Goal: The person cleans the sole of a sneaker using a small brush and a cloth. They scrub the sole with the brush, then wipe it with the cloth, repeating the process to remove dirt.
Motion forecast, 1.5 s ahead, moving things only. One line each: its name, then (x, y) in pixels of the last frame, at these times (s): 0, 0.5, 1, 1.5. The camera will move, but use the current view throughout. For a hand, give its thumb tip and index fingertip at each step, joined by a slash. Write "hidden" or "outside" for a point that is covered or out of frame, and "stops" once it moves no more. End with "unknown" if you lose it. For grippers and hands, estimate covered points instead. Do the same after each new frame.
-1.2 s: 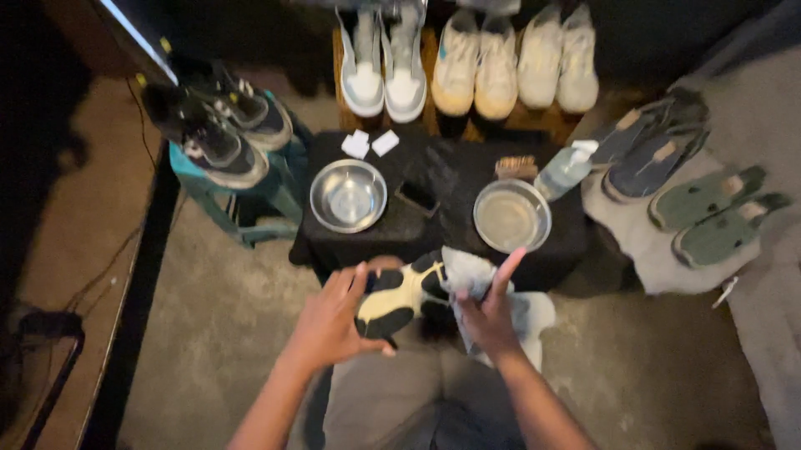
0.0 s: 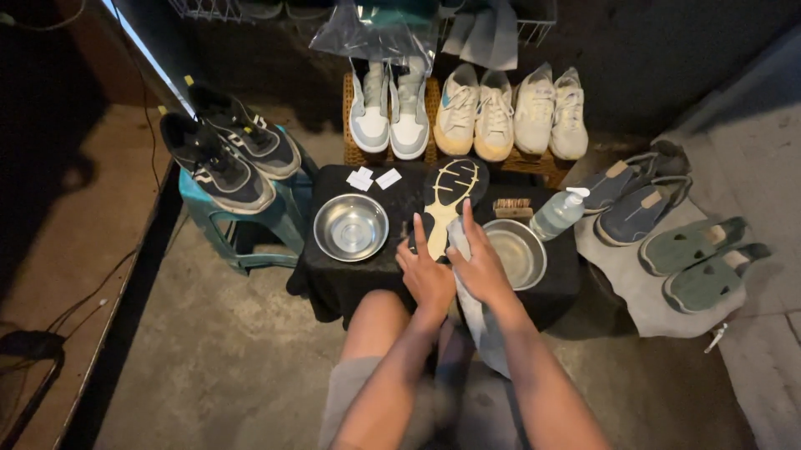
light gray wiping cloth: (473, 300) (478, 290) (468, 282) (472, 284)
left hand: (449, 256)/(412, 218) (449, 261)/(427, 214) (450, 256)/(426, 220) (455, 257)/(446, 226)
right hand: (450, 251)/(467, 200) (456, 232)/(480, 189) (451, 249)/(495, 203) (458, 248)/(497, 198)

